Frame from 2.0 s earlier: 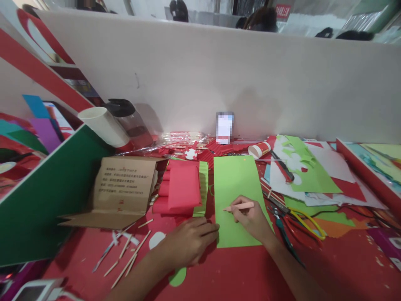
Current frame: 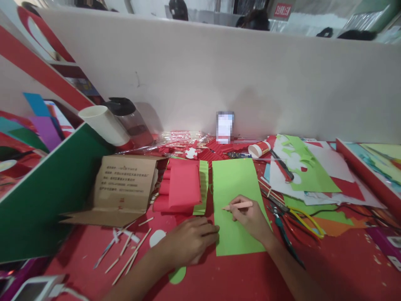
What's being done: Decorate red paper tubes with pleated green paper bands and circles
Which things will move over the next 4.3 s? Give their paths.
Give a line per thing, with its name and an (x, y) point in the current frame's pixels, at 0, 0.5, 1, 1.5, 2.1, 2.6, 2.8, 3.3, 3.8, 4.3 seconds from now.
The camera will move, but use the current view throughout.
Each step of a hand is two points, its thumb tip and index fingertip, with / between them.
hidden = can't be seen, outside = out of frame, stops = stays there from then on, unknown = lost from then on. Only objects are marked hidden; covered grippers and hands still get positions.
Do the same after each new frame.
large light green paper sheet: (238, 203) (240, 209) (240, 210) (239, 210) (240, 213) (241, 216) (241, 216) (242, 217) (241, 221) (241, 220)

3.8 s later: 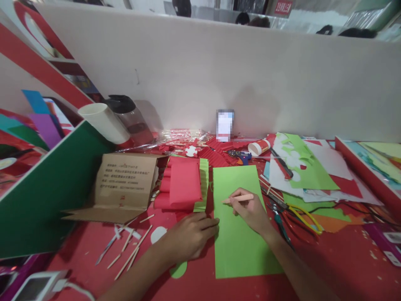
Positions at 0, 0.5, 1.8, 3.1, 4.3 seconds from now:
pale pink pen: (239, 199) (237, 199) (240, 199) (234, 189) (235, 195)
right hand: (230, 200)/(231, 204) (230, 199)/(229, 204) (233, 199)/(233, 205) (228, 189)/(222, 187) (228, 198)/(226, 203)

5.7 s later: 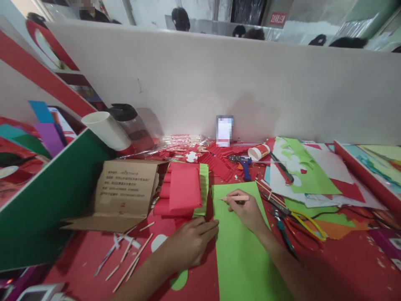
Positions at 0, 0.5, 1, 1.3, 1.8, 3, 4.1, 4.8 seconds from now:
pale pink pen: (236, 198) (234, 198) (234, 202) (234, 206) (235, 195) (233, 190) (232, 191) (233, 195)
left hand: (201, 246)/(218, 231) (201, 245)/(218, 231) (201, 246)/(218, 231) (201, 246)/(218, 231) (203, 248)/(219, 235) (201, 249)/(216, 240) stops
right hand: (227, 198)/(224, 200) (226, 198)/(223, 199) (228, 206)/(225, 211) (228, 210)/(226, 216) (228, 196)/(226, 200) (227, 189)/(224, 190) (227, 191)/(225, 193) (229, 196)/(227, 200)

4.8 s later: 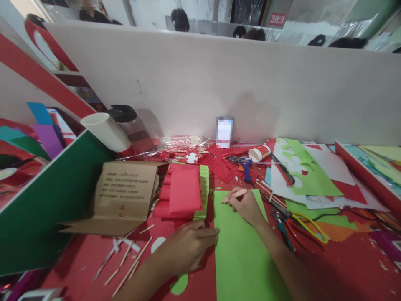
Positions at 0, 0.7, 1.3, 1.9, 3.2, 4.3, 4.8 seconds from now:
large light green paper sheet: (244, 247) (244, 247) (243, 246) (245, 247) (237, 233) stops
pale pink pen: (234, 196) (256, 189) (238, 182) (271, 186) (229, 184) (252, 150) (265, 150)
blue hot glue gun: (244, 164) (244, 164) (244, 164) (244, 164) (244, 164) (244, 164) (254, 163)
left hand: (204, 249)/(219, 244) (204, 254)/(220, 245) (195, 263)/(219, 244) (205, 249)/(217, 236) (169, 173)/(175, 161) unknown
right hand: (230, 198)/(228, 202) (249, 188)/(242, 182) (236, 202)/(230, 195) (269, 201)/(264, 202) (217, 204)/(218, 192) (248, 172)/(245, 164) (258, 169)/(261, 160)

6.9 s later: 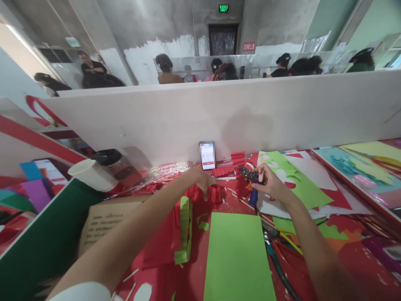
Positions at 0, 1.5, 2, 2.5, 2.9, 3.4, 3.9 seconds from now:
pale pink pen: (261, 174) (263, 174) (259, 175) (246, 172) (238, 175) (241, 176) (234, 176)
bunch of pleated red paper strips: (209, 191) (221, 161) (133, 177) (89, 249) stops
pleated red paper strip: (236, 164) (236, 164) (236, 164) (236, 164) (213, 177) (196, 176) (95, 227)
blue hot glue gun: (252, 178) (254, 178) (250, 180) (240, 183) (235, 188) (236, 188) (231, 188)
left hand: (204, 200)/(215, 194) (224, 160)/(226, 151) (136, 179)/(141, 161) (100, 225)/(86, 223) (205, 178)/(202, 171) (179, 167)/(181, 165) (103, 190)/(109, 185)
right hand: (254, 184)/(262, 178) (254, 185)/(263, 179) (251, 186)/(258, 178) (241, 190)/(245, 181) (237, 196)/(238, 185) (239, 196)/(239, 185) (235, 193)/(233, 184)

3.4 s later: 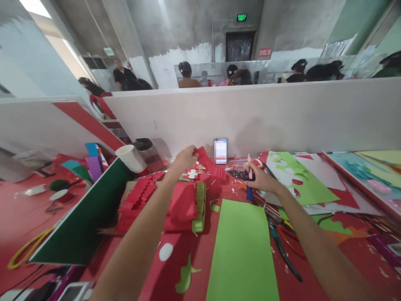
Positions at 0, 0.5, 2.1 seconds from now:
pale pink pen: (250, 166) (243, 168) (235, 197)
pleated red paper strip: (210, 165) (134, 193) (142, 200)
left hand: (198, 155)/(199, 154) (141, 166)/(145, 163) (217, 248)/(220, 223)
right hand: (247, 183)/(247, 174) (243, 183)/(242, 175) (238, 208)/(233, 205)

